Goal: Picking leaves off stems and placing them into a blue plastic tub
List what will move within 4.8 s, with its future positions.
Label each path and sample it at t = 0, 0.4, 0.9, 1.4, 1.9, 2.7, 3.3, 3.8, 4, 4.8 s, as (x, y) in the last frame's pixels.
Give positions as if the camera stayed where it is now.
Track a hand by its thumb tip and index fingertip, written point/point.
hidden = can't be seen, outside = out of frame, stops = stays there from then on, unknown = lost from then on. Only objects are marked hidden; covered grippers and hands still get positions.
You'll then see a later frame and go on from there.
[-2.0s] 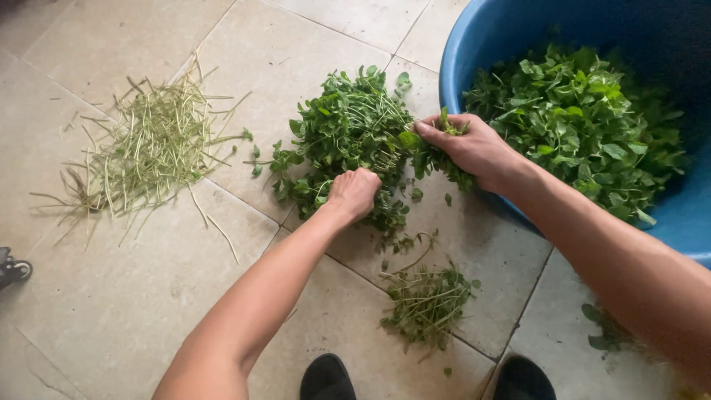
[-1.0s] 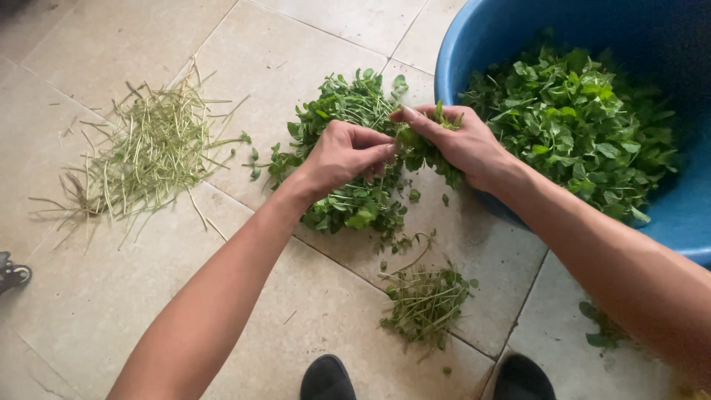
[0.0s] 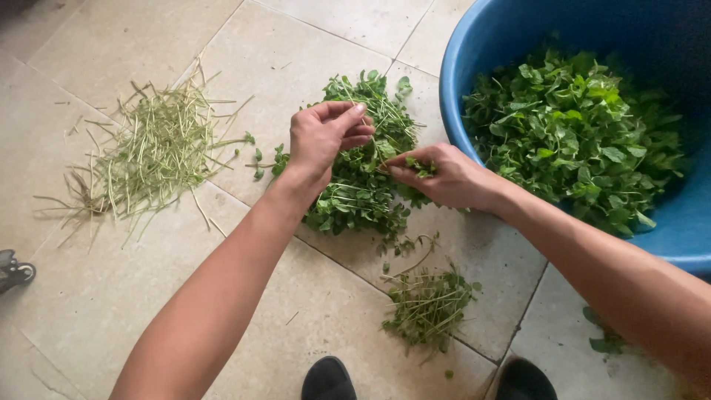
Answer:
large handful of picked leaves: (419, 180) (433, 152) (425, 149) (429, 139) (445, 148) (448, 154) (431, 178) (438, 164) (438, 152) (427, 156)
leafy herb sprig: (374, 142) (383, 122) (388, 126) (409, 132) hidden hidden hidden hidden hidden hidden
leafy herb sprig: hidden hidden hidden hidden hidden (362, 160) (390, 156) (393, 150) (403, 153) (407, 135)
left hand: (359, 106)/(358, 108) (351, 94)/(349, 101) (374, 107)/(369, 111) (404, 137)/(402, 139) (383, 235)/(383, 238) (358, 162)/(356, 152) (393, 141)/(386, 138) (390, 135)/(384, 132) (399, 150)/(394, 144) (402, 131)/(398, 134)
right hand: (389, 177)/(383, 172) (415, 139)/(412, 144) (395, 137)/(391, 129) (410, 130)/(408, 130) (424, 124)/(421, 128) (412, 138)/(418, 136) (398, 173)/(398, 173) (414, 137)/(418, 143) (406, 128)/(406, 132) (406, 148)/(402, 151)

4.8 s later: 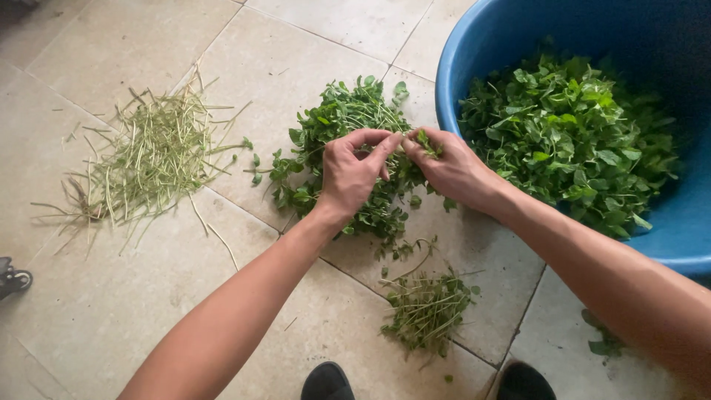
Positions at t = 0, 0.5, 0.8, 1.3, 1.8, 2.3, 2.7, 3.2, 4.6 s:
large handful of picked leaves: (424, 159) (444, 156) (447, 152) (443, 169) (434, 165) (429, 171) (433, 177) (429, 181) (430, 151)
leafy herb sprig: (404, 139) (434, 289) hidden hidden hidden hidden hidden hidden hidden
leafy herb sprig: hidden hidden (380, 206) (383, 170) (401, 159) (400, 161) (397, 167) (374, 167) (400, 144)
left hand: (399, 135)/(396, 137) (433, 287)/(427, 282) (379, 207)/(382, 206) (369, 177)/(372, 176) (399, 168)/(399, 160) (390, 169)/(395, 166) (377, 172)/(377, 176) (354, 132)/(350, 136) (395, 133)/(387, 137)
right hand: (403, 151)/(400, 154) (422, 128)/(427, 145) (422, 131)/(429, 140) (411, 158)/(407, 147) (396, 142)/(396, 140) (397, 155)/(400, 162) (408, 181)/(414, 185) (394, 175)/(392, 178) (408, 140)/(408, 142)

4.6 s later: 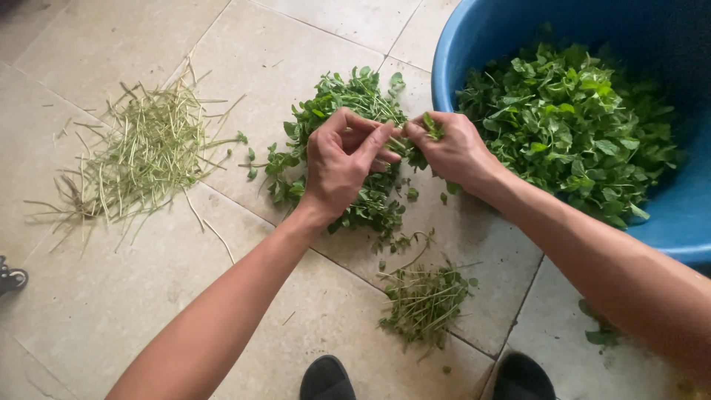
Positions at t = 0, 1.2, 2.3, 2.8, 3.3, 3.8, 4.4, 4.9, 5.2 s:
large handful of picked leaves: (428, 142) (438, 154) (424, 179) (421, 166) (438, 133) (425, 149) (445, 138) (443, 147) (440, 149)
leafy herb sprig: hidden (371, 172) (364, 167) (375, 143) (355, 114) (375, 121) hidden hidden hidden
left hand: (391, 124)/(383, 128) (360, 176)/(362, 171) (346, 127)/(341, 128) (346, 101)/(342, 106) (351, 89)/(343, 95) (369, 99)/(360, 106) (421, 243)/(419, 235) (337, 195)/(338, 194) (329, 182)/(334, 185)
right hand: (405, 131)/(405, 133) (407, 137)/(410, 142) (388, 182)/(381, 180) (394, 159)/(395, 166) (422, 107)/(416, 117) (389, 134)/(388, 142) (428, 113)/(424, 118) (414, 129)/(413, 130) (412, 133)/(412, 136)

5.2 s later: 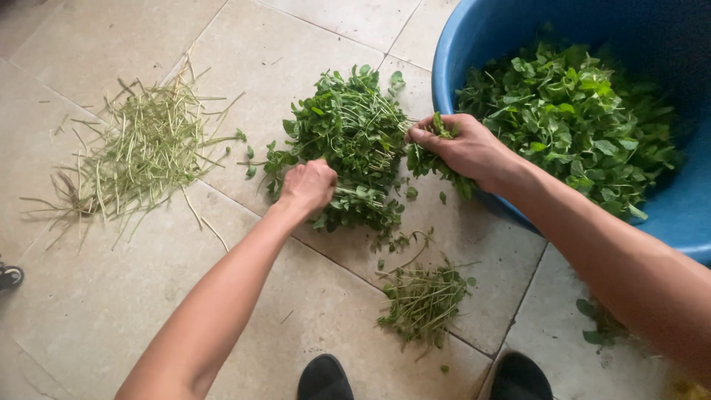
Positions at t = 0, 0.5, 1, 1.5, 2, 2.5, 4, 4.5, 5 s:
large handful of picked leaves: (435, 151) (430, 164) (419, 176) (420, 173) (430, 155) (418, 156) (489, 107) (495, 125) hidden
leafy herb sprig: (353, 193) (374, 154) (373, 155) (373, 142) (374, 122) (378, 134) (325, 204) (363, 301) hidden
left hand: (326, 183)/(331, 186) (363, 147)/(357, 145) (366, 126)/(357, 128) (365, 116)/(356, 120) (355, 102)/(348, 107) (375, 125)/(363, 125) (319, 212)/(314, 210) (359, 303)/(357, 304) (355, 215)/(361, 213)
right hand: (408, 135)/(408, 137) (394, 146)/(395, 150) (385, 171)/(377, 164) (382, 162)/(377, 164) (409, 136)/(407, 138) (383, 144)/(377, 144) (474, 96)/(475, 102) (525, 135)/(529, 130) (570, 156)/(570, 123)

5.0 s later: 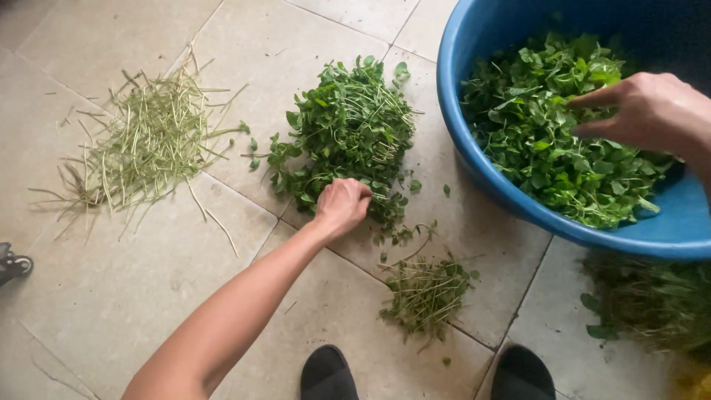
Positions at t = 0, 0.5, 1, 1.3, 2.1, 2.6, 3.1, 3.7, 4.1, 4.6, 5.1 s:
long leafy herb sprig: (373, 198) (372, 180) (318, 136) (344, 142) (377, 150) (360, 165) (377, 148) (385, 130) (388, 136) (388, 119) (354, 95)
left hand: (363, 198)/(368, 197) (353, 185)/(356, 187) (313, 72)/(313, 72) (346, 88)/(338, 80) (381, 135)/(388, 135) (373, 138)/(375, 138) (368, 98)/(365, 101) (382, 100)/(372, 93) (379, 98)/(370, 94) (367, 84)/(359, 82) (311, 67)/(307, 75)
right hand: (581, 139)/(581, 106) (533, 111)/(533, 104) (462, 127)/(453, 121) (403, 111)/(395, 105) (394, 124)/(394, 122) (426, 132)/(430, 136) (385, 136)/(377, 128) (394, 117)/(390, 126) (381, 120)/(377, 130) (402, 103)/(391, 118) (424, 119)/(411, 108)

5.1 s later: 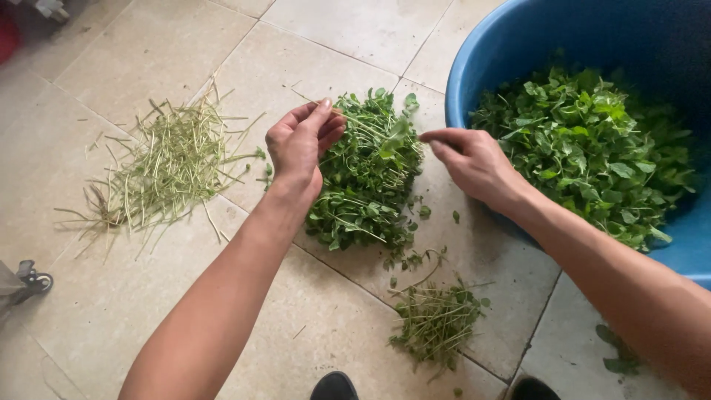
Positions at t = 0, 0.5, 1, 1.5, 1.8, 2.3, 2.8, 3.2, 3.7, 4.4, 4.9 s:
long leafy herb sprig: (367, 126) (366, 133) (374, 115) (377, 120) (390, 123) hidden hidden hidden hidden hidden hidden
small handful of picked leaves: (426, 156) (429, 149) (431, 143) (431, 143) (424, 155) (458, 151) (464, 165) (424, 153) (425, 164) (426, 158) (428, 183)
leafy herb sprig: hidden hidden hidden hidden hidden hidden (371, 172) (385, 155) (396, 181) (394, 177) (375, 160)
left hand: (327, 100)/(322, 107) (321, 95)/(319, 102) (338, 90)/(335, 93) (356, 101)/(355, 106) (383, 111)/(382, 111) (408, 280)/(405, 275) (369, 164)/(372, 160) (383, 127)/(375, 119) (389, 131)/(386, 121) (381, 116)/(375, 112) (335, 101)/(329, 108)
right hand: (432, 149)/(420, 138) (400, 158)/(388, 154) (424, 141)/(427, 145) (409, 142)/(400, 131) (429, 134)/(425, 143) (465, 119)/(458, 134) (439, 135)/(436, 146) (389, 154)/(388, 144) (411, 132)/(405, 145) (414, 137)/(410, 152) (413, 193)/(402, 192)

